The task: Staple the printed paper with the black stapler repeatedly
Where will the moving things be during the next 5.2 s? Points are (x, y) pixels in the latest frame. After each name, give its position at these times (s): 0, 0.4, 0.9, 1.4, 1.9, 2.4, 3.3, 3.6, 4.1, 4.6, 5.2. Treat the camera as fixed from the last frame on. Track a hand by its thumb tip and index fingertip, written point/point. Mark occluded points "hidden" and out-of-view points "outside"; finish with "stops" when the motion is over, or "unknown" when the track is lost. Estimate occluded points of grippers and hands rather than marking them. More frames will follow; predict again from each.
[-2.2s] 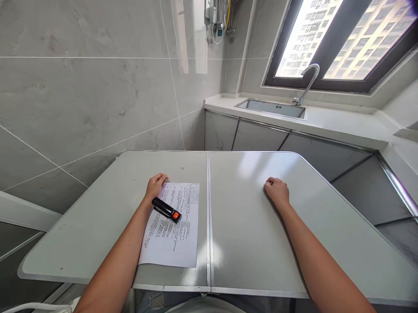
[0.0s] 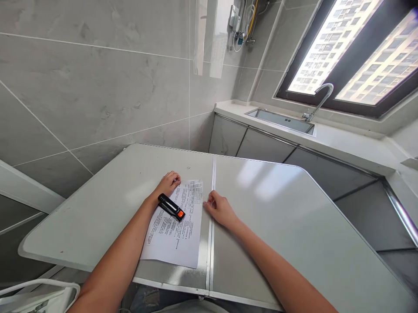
black stapler with orange button: (171, 207) (177, 207) (202, 208) (210, 207) (211, 198) (211, 197) (209, 195) (204, 195) (205, 192) (215, 194) (215, 190)
printed paper: (174, 223) (179, 220) (206, 223) (216, 222) stops
small strip of staples: hidden hidden hidden hidden hidden hidden hidden hidden hidden (183, 178) (209, 177)
left hand: (180, 182)/(180, 183) (176, 175)/(175, 172) (180, 179)/(181, 178) (199, 213)/(200, 197) (199, 216)/(201, 197) (200, 201)/(199, 198) (200, 200)/(199, 193) (186, 176)/(194, 179) (190, 182)/(191, 181) (183, 174)/(186, 176) (202, 195)/(207, 192)
right hand: (207, 203)/(210, 202) (202, 205)/(198, 204) (229, 206)/(226, 207) (224, 202)/(227, 201) (216, 203)/(212, 196) (223, 195)/(222, 195) (211, 200)/(210, 193) (213, 199)/(204, 196) (210, 200)/(200, 198) (216, 198)/(216, 190) (210, 202)/(203, 197)

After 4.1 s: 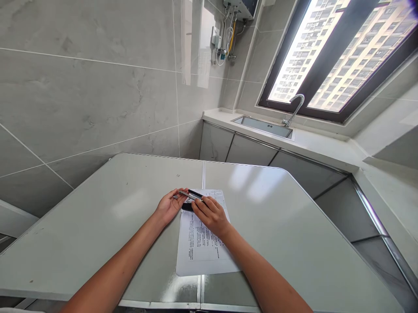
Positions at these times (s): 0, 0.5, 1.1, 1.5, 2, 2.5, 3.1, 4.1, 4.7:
black stapler with orange button: (195, 200) (205, 201) (204, 197) (206, 198) (206, 202) stops
small strip of staples: hidden (171, 187) (197, 184) (213, 183) (232, 181) (238, 179) stops
left hand: (179, 191)/(180, 189) (171, 183)/(174, 185) (190, 203)/(196, 199) (195, 210)/(200, 206) (176, 185)/(176, 189) (177, 181)/(183, 181) (181, 187)/(181, 189) (192, 200)/(193, 199) (193, 204)/(197, 198)
right hand: (199, 207)/(189, 207) (205, 205)/(205, 197) (198, 209)/(192, 205) (197, 211)/(192, 213) (234, 183)/(231, 181) (238, 178)/(239, 179) (241, 188)/(239, 190) (208, 205)/(203, 197) (210, 204)/(206, 196)

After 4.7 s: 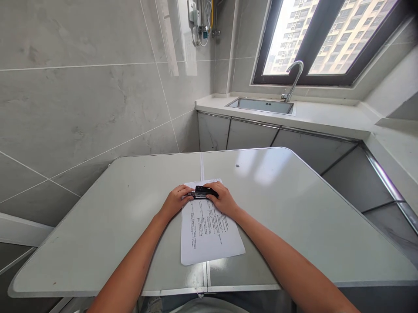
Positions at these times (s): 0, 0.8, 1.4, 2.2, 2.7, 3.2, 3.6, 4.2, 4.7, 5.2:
black stapler with orange button: (205, 192) (205, 203) (243, 190) (227, 197) (225, 197) (221, 197) (239, 189) (206, 199) (245, 200) (249, 200)
printed paper: (209, 221) (209, 221) (209, 221) (209, 221) (209, 221) (209, 221) (209, 221) (204, 218) (249, 218) (251, 219)
left hand: (193, 197)/(195, 191) (198, 206)/(194, 202) (201, 211)/(203, 198) (205, 221)/(218, 208) (205, 221)/(218, 208) (203, 221)/(216, 208) (204, 221)/(216, 210) (175, 184)/(171, 195) (174, 183)/(170, 196) (170, 183)/(173, 186)
right hand: (208, 194)/(203, 187) (205, 205)/(201, 199) (243, 193)/(240, 185) (227, 198)/(216, 193) (226, 198)/(213, 193) (222, 200)/(210, 197) (241, 194)/(235, 187) (210, 203)/(208, 198) (248, 204)/(246, 199) (260, 176)/(260, 179)

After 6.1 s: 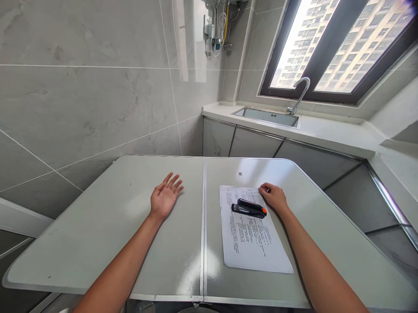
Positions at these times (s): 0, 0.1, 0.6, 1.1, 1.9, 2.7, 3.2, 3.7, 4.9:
black stapler with orange button: (250, 209) (250, 209) (250, 209) (250, 209) (245, 212) (205, 218) (175, 209) stops
printed paper: (251, 229) (251, 229) (251, 229) (251, 229) (241, 234) (202, 240) (169, 228) stops
small strip of staples: (240, 173) (240, 173) (240, 173) (240, 173) (240, 173) (240, 173) (240, 173) (236, 175) (174, 173)
left hand: (165, 182)/(172, 173) (163, 181)/(171, 172) (162, 181)/(171, 171) (162, 181)/(172, 172) (162, 181)/(171, 176) (159, 180)/(162, 182) (141, 181)/(137, 191) (147, 180)/(142, 189) (149, 179)/(143, 190)
right hand: (260, 189)/(261, 191) (260, 189)/(261, 191) (260, 189)/(261, 191) (260, 189)/(261, 191) (235, 198)/(228, 193) (190, 205)/(182, 199) (166, 196)/(162, 190) (241, 176)/(236, 177) (264, 181)/(261, 181)

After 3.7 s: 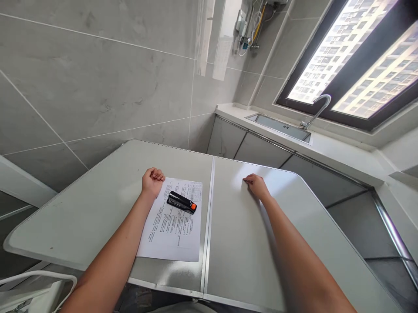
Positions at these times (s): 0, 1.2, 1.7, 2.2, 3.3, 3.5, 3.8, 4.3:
small strip of staples: (244, 179) (183, 166) stops
left hand: (157, 169)/(151, 177) (160, 168)/(152, 178) (160, 169)/(152, 178) (160, 169)/(153, 177) (176, 181)/(178, 181) (175, 179)/(177, 181) (175, 179)/(176, 182) (174, 180)/(176, 174)
right hand: (249, 181)/(243, 181) (271, 191)/(268, 190) (277, 195)/(274, 195) (277, 196)/(274, 195) (273, 197)/(270, 197) (260, 193)/(256, 191) (212, 203)/(210, 201) (202, 205)/(195, 202)

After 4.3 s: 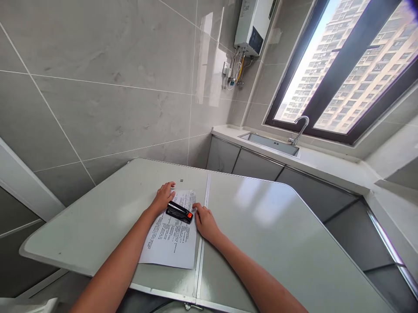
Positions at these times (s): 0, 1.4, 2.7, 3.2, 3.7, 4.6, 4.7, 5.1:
black stapler with orange button: (179, 213) (208, 215) (205, 214) (201, 209) (207, 205) (201, 217) stops
printed paper: (172, 230) (203, 235) stops
small strip of staples: hidden hidden hidden hidden hidden hidden (192, 200) (210, 195)
left hand: (174, 193)/(176, 187) (196, 220)/(197, 213) (195, 221)/(193, 214) (189, 193)/(198, 197) (191, 202)/(196, 198) (192, 198)/(193, 194) (192, 199)/(193, 195) (188, 191)/(188, 192)
right hand: (199, 215)/(192, 212) (210, 224)/(207, 214) (206, 221)/(204, 213) (211, 216)/(201, 213) (217, 212)/(207, 207) (194, 209)/(190, 203) (193, 206)/(190, 203) (212, 196)/(209, 196)

